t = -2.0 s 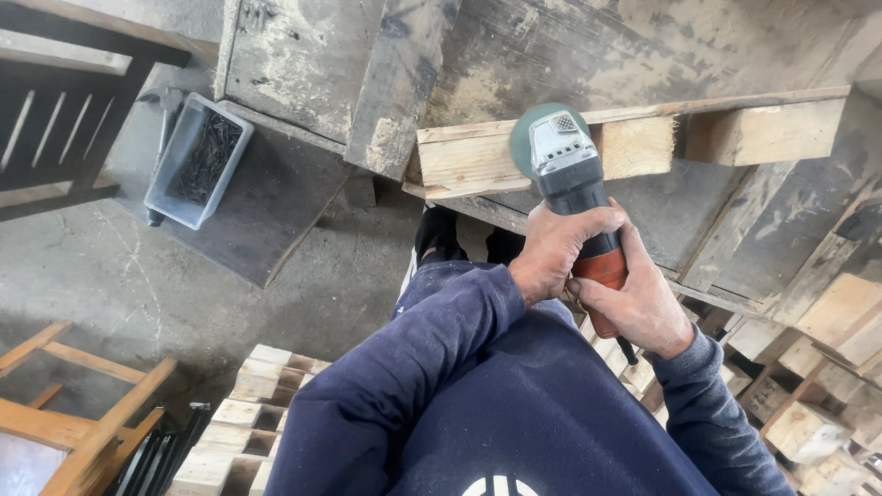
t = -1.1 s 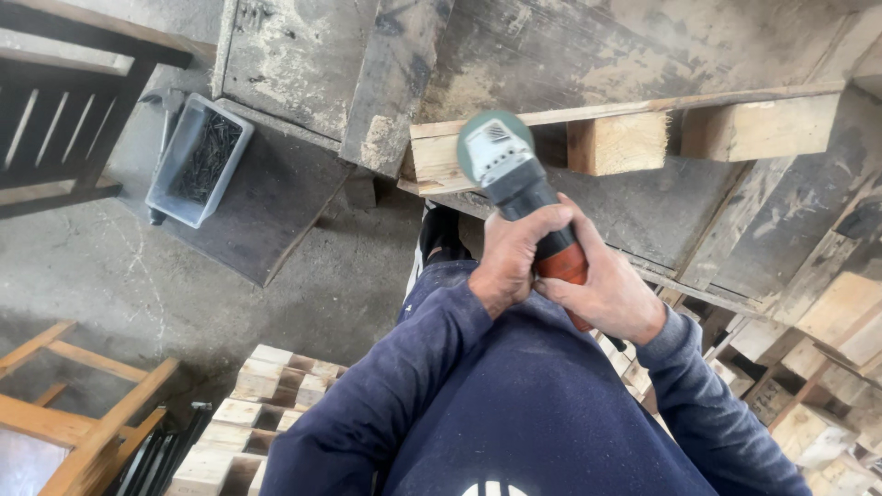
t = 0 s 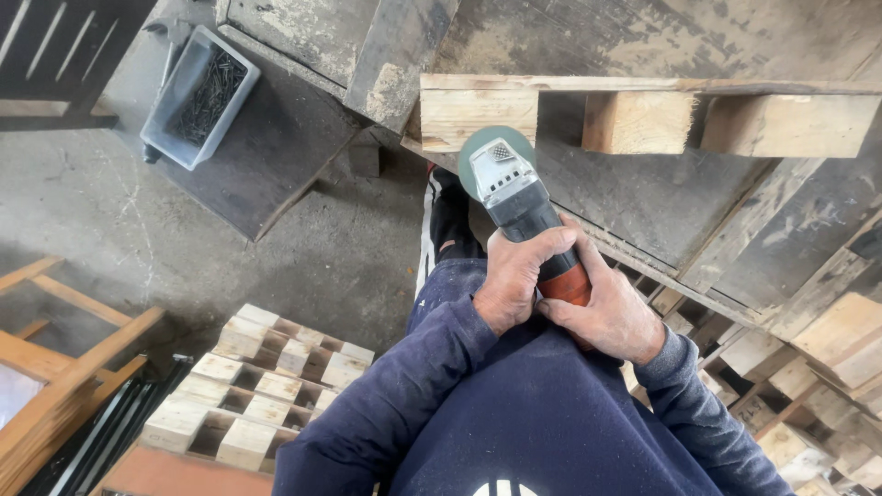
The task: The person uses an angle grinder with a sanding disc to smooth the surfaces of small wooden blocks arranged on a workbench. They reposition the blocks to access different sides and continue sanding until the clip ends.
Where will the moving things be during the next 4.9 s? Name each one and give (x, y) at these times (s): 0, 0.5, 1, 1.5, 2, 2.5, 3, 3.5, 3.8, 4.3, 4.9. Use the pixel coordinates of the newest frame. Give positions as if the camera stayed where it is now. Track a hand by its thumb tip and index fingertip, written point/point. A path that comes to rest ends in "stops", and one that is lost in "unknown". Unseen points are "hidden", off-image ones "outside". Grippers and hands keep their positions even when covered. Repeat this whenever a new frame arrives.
angle grinder with green sanding disc: (528, 223) (567, 225) (511, 216) (477, 205) (548, 216) (496, 192) (466, 186) (596, 185) (686, 188) (744, 187) (697, 216)
left hand: (569, 235)/(564, 222) (602, 239)/(594, 225) (547, 230)/(542, 216) (511, 215)/(509, 205) (584, 235)/(579, 222) (528, 210)/(525, 200) (497, 200)/(497, 191) (627, 205)/(622, 197) (726, 205)/(713, 193) (786, 197)/(772, 187) (747, 228)/(730, 220)
right hand: (550, 307)/(571, 217) (568, 308)/(601, 218) (521, 300)/(551, 212) (499, 292)/(525, 197) (545, 300)/(589, 220) (498, 281)/(539, 190) (475, 279)/(515, 183) (586, 272)/(636, 197) (676, 268)/(723, 190) (737, 260)/(766, 184) (704, 299)/(723, 222)

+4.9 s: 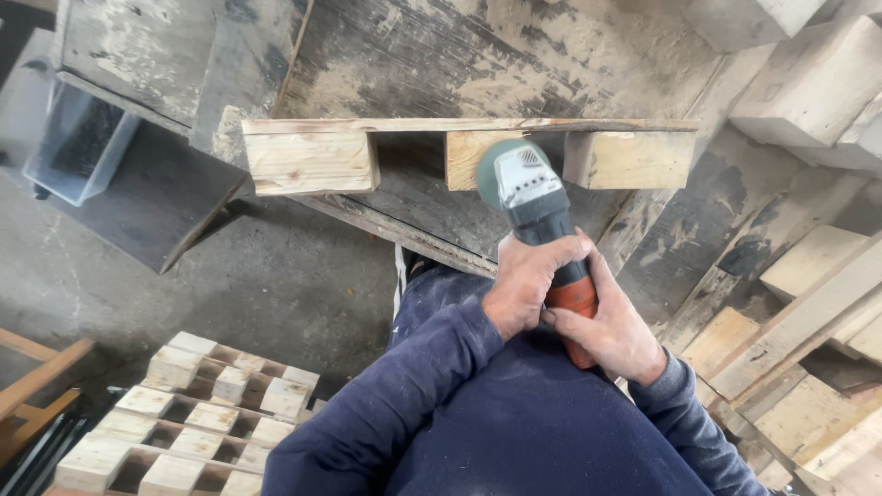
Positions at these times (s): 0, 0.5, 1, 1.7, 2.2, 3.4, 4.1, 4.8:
angle grinder with green sanding disc: (546, 231) (556, 225) (547, 230) (539, 223) (524, 234) (509, 245) (519, 249) (559, 245)
left hand: (583, 244)/(575, 234) (596, 245)/(588, 234) (587, 239)/(580, 227) (578, 232)/(567, 218) (562, 234)/(551, 219) (545, 249)/(537, 235) (552, 251)/(539, 237) (596, 261)/(586, 246)
right hand: (552, 316)/(579, 235) (561, 312)/(586, 238) (552, 312)/(582, 224) (558, 309)/(578, 218) (545, 313)/(558, 215) (533, 323)/(545, 226) (540, 325)/(551, 227) (569, 327)/(593, 239)

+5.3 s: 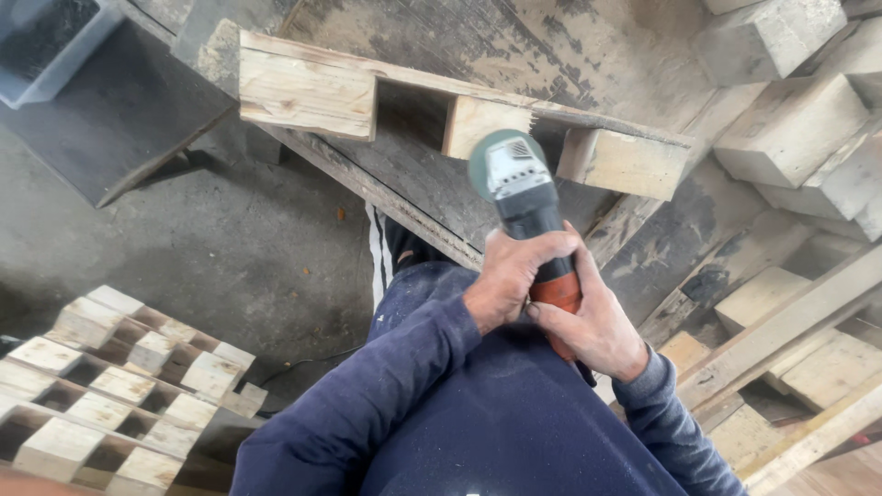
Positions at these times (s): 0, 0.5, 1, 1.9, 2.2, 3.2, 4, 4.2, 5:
angle grinder with green sanding disc: (533, 225) (554, 234) (558, 254) (566, 212) (556, 249) (500, 196) (594, 190) (628, 194) (682, 216)
left hand: (569, 240)/(560, 228) (588, 255)/(578, 241) (596, 277)/(584, 260) (604, 231)/(584, 228) (597, 264)/(566, 245) (536, 206)/(530, 195) (626, 208)/(620, 199) (661, 217)/(653, 205) (717, 238)/(697, 227)
right hand: (534, 309)/(570, 221) (546, 317)/(588, 238) (547, 337)/(587, 262) (562, 288)/(575, 233) (553, 321)/(562, 263) (492, 278)/(527, 207) (575, 269)/(629, 196) (606, 271)/(661, 204) (662, 284)/(705, 225)

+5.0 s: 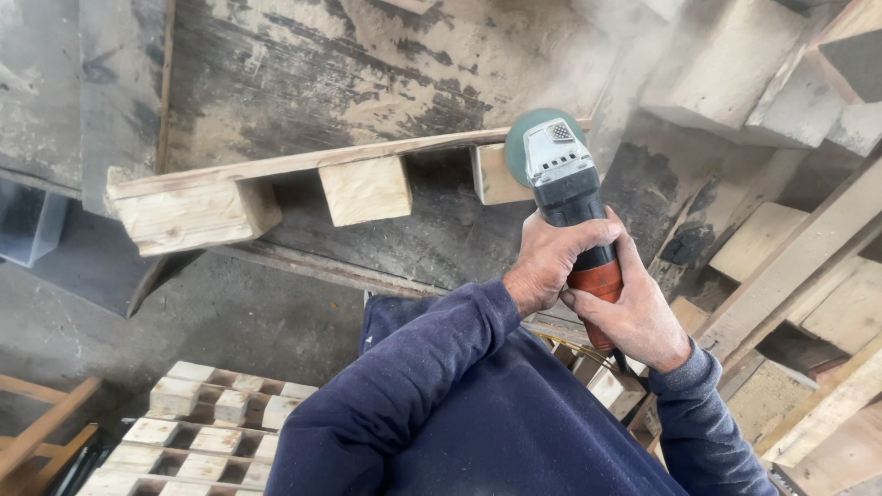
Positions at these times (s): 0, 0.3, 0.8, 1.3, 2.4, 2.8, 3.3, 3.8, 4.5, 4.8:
angle grinder with green sanding disc: (575, 211) (609, 210) (644, 216) (515, 200) (378, 287) (338, 290) (202, 311) (211, 314) (344, 271) (409, 259)
left hand: (611, 230)/(600, 214) (646, 231)/(631, 215) (682, 238)/(673, 228) (551, 219)/(548, 202) (399, 306)/(401, 283) (358, 318)/(365, 293) (212, 326)/(229, 304) (223, 336)/(240, 314) (357, 326)/(365, 282) (414, 302)/(410, 244)
right hand: (568, 294)/(612, 208) (595, 292)/(641, 211) (622, 292)/(670, 222) (520, 290)/(547, 203) (396, 369)/(425, 274) (348, 379)/(383, 280) (239, 392)/(248, 286) (247, 400)/(262, 291) (335, 363)/(387, 277) (397, 311)/(433, 247)

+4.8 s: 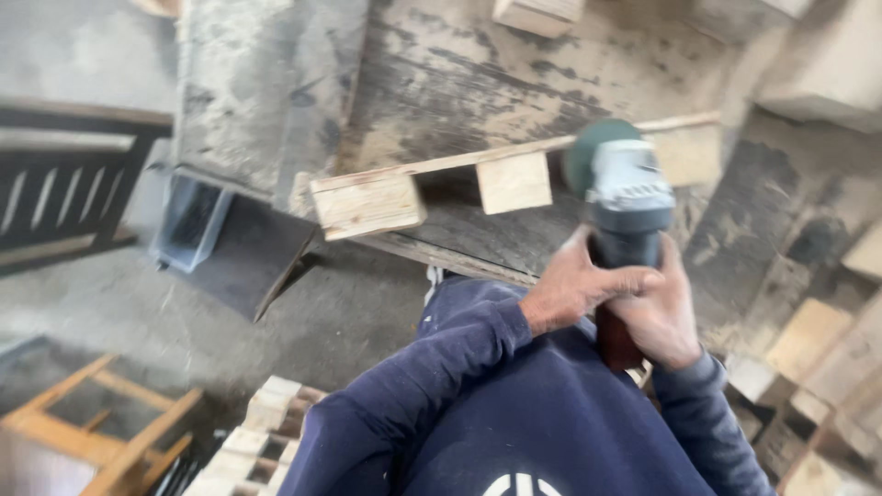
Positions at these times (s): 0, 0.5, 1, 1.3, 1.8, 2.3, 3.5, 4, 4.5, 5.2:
angle grinder with green sanding disc: (624, 238) (799, 248) (795, 281) (801, 270) (816, 237) (823, 244) (834, 217) (839, 211) (737, 207) (766, 248)
left hand: (645, 272)/(621, 226) (708, 245)/(686, 221) (850, 298)/(827, 281) (846, 285)/(827, 275) (873, 243)/(849, 233) (880, 253)/(858, 242) outside/(854, 213) outside/(854, 212) (781, 212)/(759, 207) (810, 251)/(791, 242)
right hand: (608, 288)/(640, 231) (765, 287)/(797, 252) (769, 328)/(797, 281) (805, 331)/(809, 268) (813, 302)/(832, 243) (817, 303)/(844, 245) (827, 279)/(859, 217) (829, 274)/(863, 211) (757, 280)/(760, 201) (772, 308)/(784, 239)

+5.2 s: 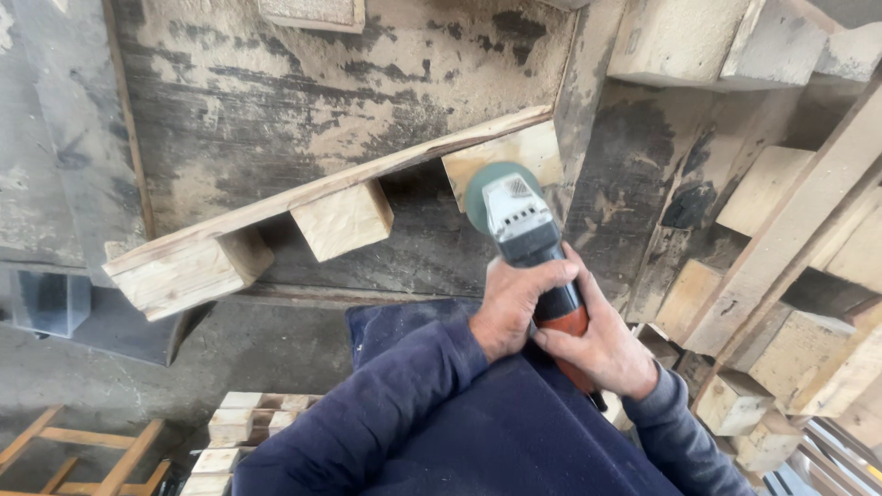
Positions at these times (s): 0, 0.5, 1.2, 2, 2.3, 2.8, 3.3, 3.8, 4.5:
angle grinder with green sanding disc: (537, 259) (544, 240) (541, 275) (570, 263) (573, 271) (589, 257) (593, 250) (562, 237) (509, 285)
left hand: (569, 262)/(565, 245) (573, 259)/(570, 243) (575, 272)/(571, 258) (595, 273)/(589, 262) (604, 272)/(598, 259) (619, 269)/(613, 254) (622, 262)/(616, 249) (593, 239)/(591, 228) (538, 296)/(535, 275)
right hand: (538, 331)/(565, 238) (540, 324)/(573, 234) (538, 337)/(574, 253) (557, 332)/(599, 251) (564, 335)/(602, 252) (576, 329)/(619, 245) (581, 326)/(622, 243) (563, 311)/(596, 218) (519, 358)/(543, 264)

